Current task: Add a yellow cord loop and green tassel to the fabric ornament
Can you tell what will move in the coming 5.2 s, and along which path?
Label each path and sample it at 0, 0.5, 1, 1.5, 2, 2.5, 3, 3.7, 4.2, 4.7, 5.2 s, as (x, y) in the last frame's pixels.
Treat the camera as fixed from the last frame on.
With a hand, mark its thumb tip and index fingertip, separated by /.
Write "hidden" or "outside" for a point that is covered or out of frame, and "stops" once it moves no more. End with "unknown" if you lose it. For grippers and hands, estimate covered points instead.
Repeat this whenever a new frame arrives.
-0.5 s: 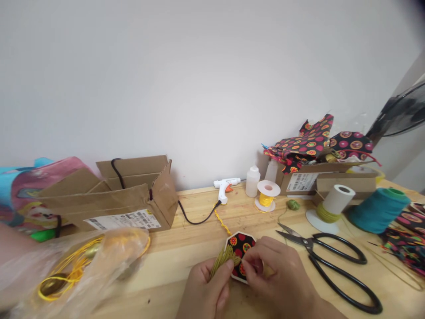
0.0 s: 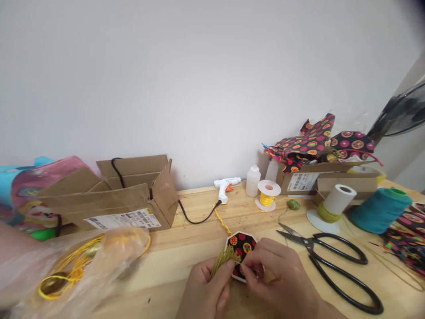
left hand: (236, 258)/(228, 285) (236, 259)/(228, 288) (236, 259)/(227, 288) (234, 256)/(224, 288) (234, 259)/(224, 291) (235, 256)/(224, 284) (234, 256)/(223, 287) (233, 256)/(223, 284) (235, 254)/(224, 282) (234, 255)/(225, 285) (228, 248)/(223, 288)

